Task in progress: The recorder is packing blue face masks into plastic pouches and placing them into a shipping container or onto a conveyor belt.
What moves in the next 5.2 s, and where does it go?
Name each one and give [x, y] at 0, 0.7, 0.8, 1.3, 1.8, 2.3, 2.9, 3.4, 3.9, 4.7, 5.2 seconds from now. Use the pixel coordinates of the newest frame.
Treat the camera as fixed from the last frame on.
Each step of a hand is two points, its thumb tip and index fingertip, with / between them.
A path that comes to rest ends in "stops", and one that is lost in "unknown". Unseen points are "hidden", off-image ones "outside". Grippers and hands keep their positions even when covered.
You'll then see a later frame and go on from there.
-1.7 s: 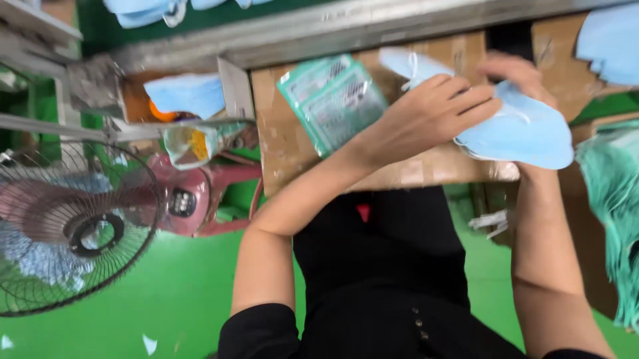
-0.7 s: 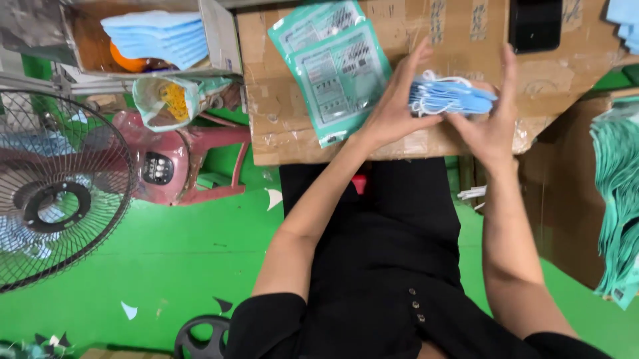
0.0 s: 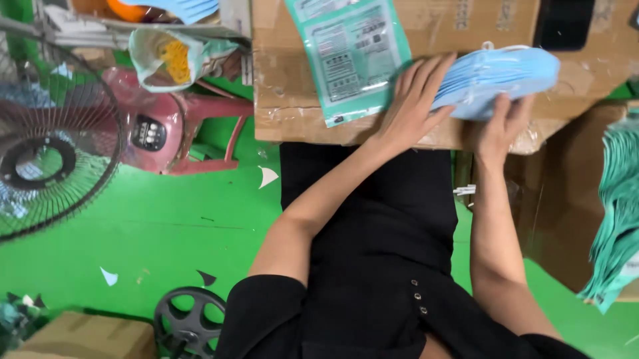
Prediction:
stack of blue face masks: [494, 80] [407, 112] [412, 112] [424, 112] [402, 92] [422, 80] [419, 152] [419, 159] [440, 91] hidden hidden
green plastic pouch: [357, 62] [358, 61] [362, 57] [408, 62] [366, 55] [413, 73] [414, 141] [415, 148] [455, 77] hidden hidden
stack of blue face masks: hidden hidden hidden hidden outside outside outside outside outside [442, 11] [440, 75]
left hand: [442, 108]/[438, 55] [381, 106]/[384, 94] [381, 105]/[386, 93] [407, 118]/[409, 110] [391, 107]/[377, 90] [418, 170]/[431, 163] [365, 111]/[370, 102] [391, 117]/[392, 106] [379, 14]/outside [426, 36]/[421, 14] [424, 96]/[424, 81]
right hand: [492, 97]/[509, 71] [422, 101]/[429, 86] [427, 103]/[426, 89] [430, 108]/[441, 99] [432, 100]/[454, 85] [455, 112]/[451, 99] [486, 117]/[494, 102] [462, 117]/[456, 116] [460, 96]/[469, 67] [505, 56]/[514, 26] [473, 86]/[496, 75]

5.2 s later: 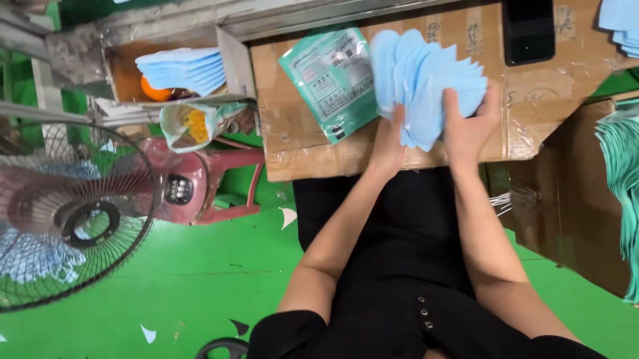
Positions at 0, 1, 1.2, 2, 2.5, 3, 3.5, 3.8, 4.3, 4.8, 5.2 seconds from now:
stack of blue face masks: [424, 88] [393, 138] [400, 133] [397, 141] [420, 116] [365, 126] [387, 151] [403, 134] [370, 120] [402, 126] [382, 152]
green plastic pouch: [332, 80] [332, 80] [332, 80] [332, 80] [336, 81] [332, 75] [374, 83] [397, 77] [329, 98] [409, 126] [400, 144]
left hand: [411, 107]/[410, 95] [398, 154]/[384, 110] [406, 158]/[385, 102] [409, 160]/[383, 104] [367, 130]/[367, 105] [353, 123]/[359, 112] [373, 127]/[373, 120] [385, 149]/[379, 140] [363, 131]/[355, 119] [408, 155]/[407, 132] [356, 141]/[357, 134]
right hand: [454, 92]/[473, 81] [407, 165]/[443, 99] [410, 159]/[447, 92] [399, 163]/[429, 108] [438, 126]/[446, 109] [399, 115]/[403, 96] [397, 139]/[406, 131] [425, 128]/[432, 112] [406, 143]/[398, 130] [435, 142]/[444, 127] [458, 127]/[478, 106]

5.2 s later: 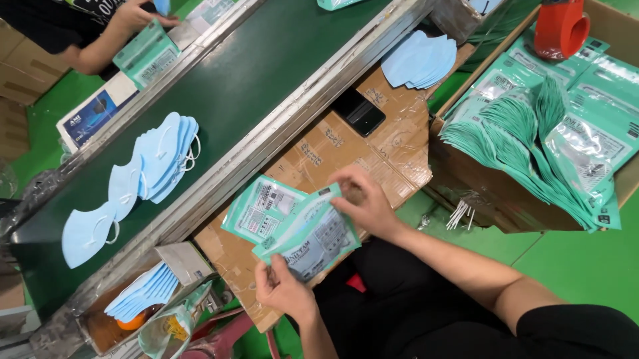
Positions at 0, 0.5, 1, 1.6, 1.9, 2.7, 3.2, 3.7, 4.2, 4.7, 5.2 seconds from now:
stack of blue face masks: [318, 244] [334, 243] [334, 246] [322, 116] hidden hidden hidden hidden hidden hidden hidden
green plastic pouch: [310, 237] [330, 237] [325, 241] [321, 112] [337, 56] hidden hidden hidden hidden hidden hidden
stack of blue face masks: [163, 157] [163, 157] [163, 157] [163, 157] [163, 157] [319, 167] [327, 187] [341, 154] [319, 211] [325, 203] [306, 185]
green plastic pouch: [262, 209] [262, 209] [262, 209] [262, 209] [262, 209] [262, 209] [262, 209] [261, 204] [268, 205] [277, 200] [291, 193]
left hand: [285, 254]/[282, 249] [302, 250]/[297, 244] [310, 245]/[305, 240] [177, 187]/[156, 176] [129, 182]/[115, 171] [313, 192]/[292, 171] [347, 206]/[297, 183] [295, 216]/[288, 207] [296, 221]/[292, 211] [296, 224]/[277, 223] [323, 212]/[318, 208]
right hand: [335, 202]/[334, 182] [340, 203]/[336, 197] [333, 218]/[330, 213] [346, 132]/[339, 116] [347, 150]/[344, 146] [334, 175]/[334, 130] [332, 209]/[330, 161] [355, 151]/[351, 138] [322, 197]/[318, 193] [324, 183]/[325, 176] [334, 204]/[329, 204]

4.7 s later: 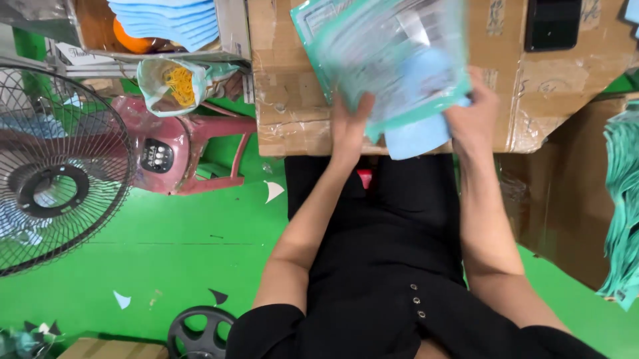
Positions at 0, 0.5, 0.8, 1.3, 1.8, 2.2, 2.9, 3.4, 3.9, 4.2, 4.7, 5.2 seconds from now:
stack of blue face masks: [424, 105] [418, 66] [401, 99] [422, 122] [404, 143] [410, 148] outside outside hidden hidden hidden hidden
green plastic pouch: [389, 58] [402, 62] [405, 96] [432, 110] [420, 132] [432, 143] outside outside stops
stack of blue face masks: outside outside outside outside outside outside outside outside [484, 59] [442, 84] [455, 102] [444, 112]
left hand: [380, 102]/[358, 81] [410, 112]/[405, 102] [438, 160]/[446, 157] [386, 103]/[384, 91] [394, 111]/[394, 102] [401, 121]/[396, 120] outside outside [429, 73]/[447, 29] [416, 95]/[420, 69] [440, 128]/[425, 63] [436, 130]/[426, 73]
right hand: [447, 84]/[454, 76] [424, 113]/[416, 108] [434, 113]/[435, 102] [490, 92]/[518, 72] [455, 104]/[460, 96] [446, 117]/[446, 109] [581, 31]/[574, 27] [486, 104]/[480, 94] [507, 83]/[571, 24] [470, 115]/[502, 63] [443, 128]/[512, 61] [441, 126]/[500, 64]

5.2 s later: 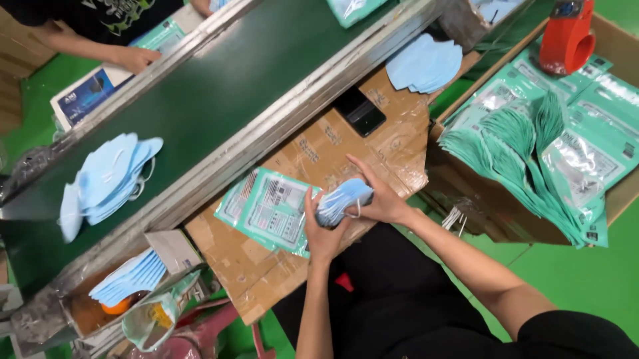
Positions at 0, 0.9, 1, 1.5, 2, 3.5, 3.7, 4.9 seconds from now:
stack of blue face masks: [342, 201] [322, 183] [310, 200] [313, 217] [305, 201] [308, 235] [312, 230] hidden
green plastic pouch: [280, 209] [263, 192] [263, 192] [257, 197] [273, 195] [308, 227] [314, 218] hidden
left hand: [354, 211]/[318, 183] [306, 208]/[303, 202] [304, 209]/[296, 195] [285, 210]/[278, 202] [295, 218]/[268, 214] [291, 225]/[282, 222] [294, 225]/[285, 219] unknown
right hand: [349, 211]/[350, 152] [342, 161]/[338, 155] [324, 179]/[319, 171] [317, 201]/[318, 194] [318, 193]/[317, 183] [341, 181]/[338, 172] [337, 180]/[340, 174] [360, 164]/[353, 160]

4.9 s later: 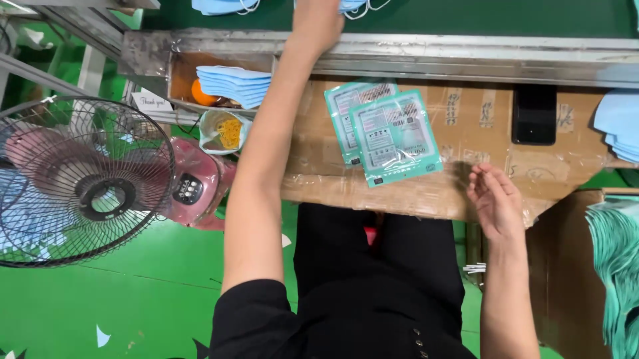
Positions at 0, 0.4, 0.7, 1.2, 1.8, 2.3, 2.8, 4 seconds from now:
stack of blue face masks: hidden [429, 19] [461, 152] [453, 165] [458, 158] [419, 174] [433, 171] [426, 178]
green plastic pouch: [396, 138] [396, 138] [396, 138] [396, 138] [396, 138] [387, 120] [415, 125] [448, 155]
right hand: [485, 176]/[480, 168] [513, 159]/[512, 153] [450, 178]/[488, 139] [445, 172]/[497, 133] [463, 169]/[473, 152] [432, 167]/[435, 156] [433, 168]/[449, 159] [448, 190]/[456, 181]

